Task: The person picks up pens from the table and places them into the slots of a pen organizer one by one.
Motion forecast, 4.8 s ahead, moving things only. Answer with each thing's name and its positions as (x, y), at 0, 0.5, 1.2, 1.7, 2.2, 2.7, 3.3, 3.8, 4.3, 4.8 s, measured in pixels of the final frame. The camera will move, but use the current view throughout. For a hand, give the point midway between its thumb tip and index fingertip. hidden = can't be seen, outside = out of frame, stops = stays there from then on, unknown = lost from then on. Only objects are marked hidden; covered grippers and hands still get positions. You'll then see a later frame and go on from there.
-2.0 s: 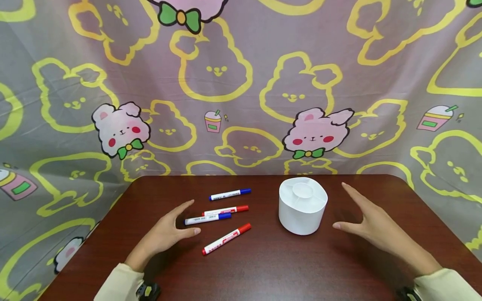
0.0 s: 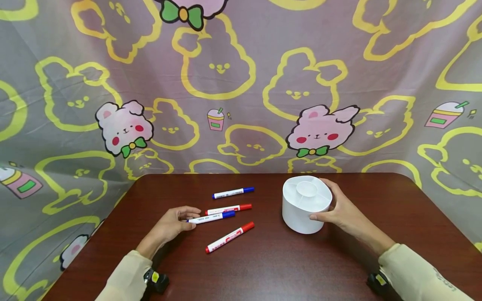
white marker with blue cap: (211, 217) (212, 218) (212, 217) (212, 212) (219, 206) (234, 195) (259, 184) (273, 181) (284, 189) (297, 193)
left hand: (198, 220) (198, 223) (199, 220) (199, 208) (205, 202) (219, 190) (245, 176) (264, 175) (280, 182) (300, 194)

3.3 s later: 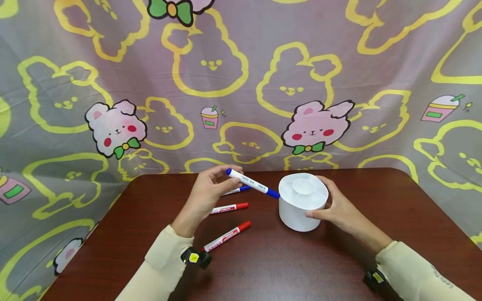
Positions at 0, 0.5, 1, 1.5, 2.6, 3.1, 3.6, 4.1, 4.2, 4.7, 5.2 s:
white marker with blue cap: (253, 184) (267, 181) (278, 189) (291, 193) (290, 198) (278, 187) stops
left hand: (240, 175) (258, 174) (275, 181) (295, 192) (294, 198) (275, 194) (238, 200) (222, 216) (221, 221) (219, 236) (221, 242)

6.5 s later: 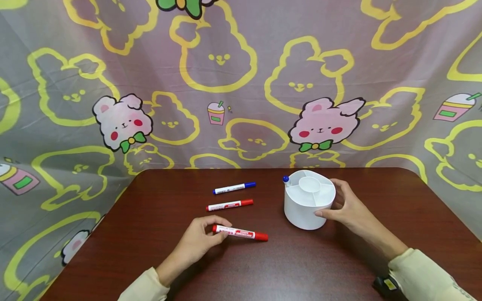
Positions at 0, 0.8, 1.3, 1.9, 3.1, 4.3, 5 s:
white marker with red cap: (240, 233) (247, 210) (260, 194) (281, 183) (305, 191) (301, 197) (298, 196)
left hand: (230, 233) (238, 203) (249, 188) (274, 175) (307, 190) (303, 199) (302, 197)

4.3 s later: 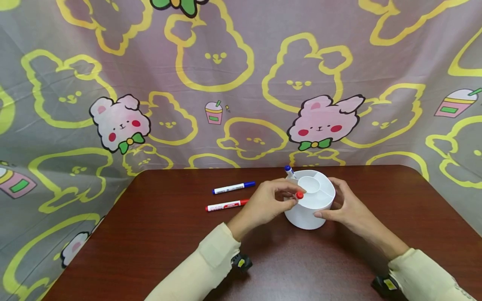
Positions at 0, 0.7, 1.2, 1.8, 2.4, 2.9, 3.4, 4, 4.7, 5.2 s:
white marker with red cap: (299, 197) (297, 195) (290, 186) stops
left hand: (302, 198) (300, 197) (291, 194) (244, 196) (220, 199) (215, 202) (219, 205) stops

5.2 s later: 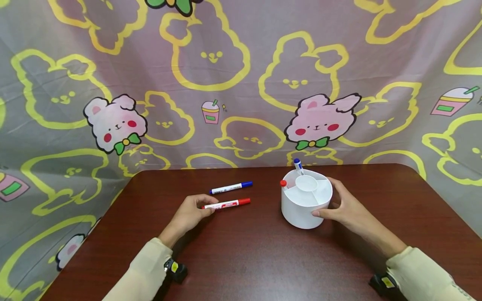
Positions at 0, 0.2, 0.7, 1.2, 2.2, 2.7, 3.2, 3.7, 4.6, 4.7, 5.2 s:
white marker with red cap: (227, 204) (226, 202) (224, 199) (224, 197) (243, 187) (259, 181) (276, 181) (286, 188) (297, 197) stops
left hand: (216, 207) (216, 204) (214, 195) (218, 191) (236, 178) (254, 173) (275, 173) (291, 182) (301, 198) stops

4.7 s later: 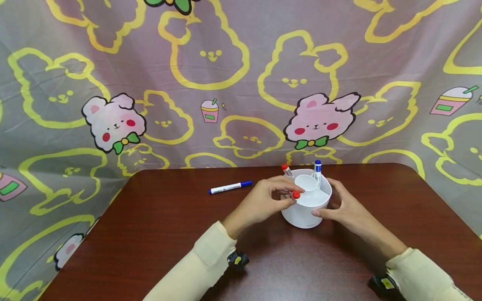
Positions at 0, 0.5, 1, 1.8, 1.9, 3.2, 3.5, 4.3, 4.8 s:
white marker with red cap: (296, 196) (295, 195) (294, 195) (286, 187) stops
left hand: (300, 197) (298, 197) (298, 195) (274, 189) (270, 189) (215, 186) (213, 185) (217, 189) (217, 193)

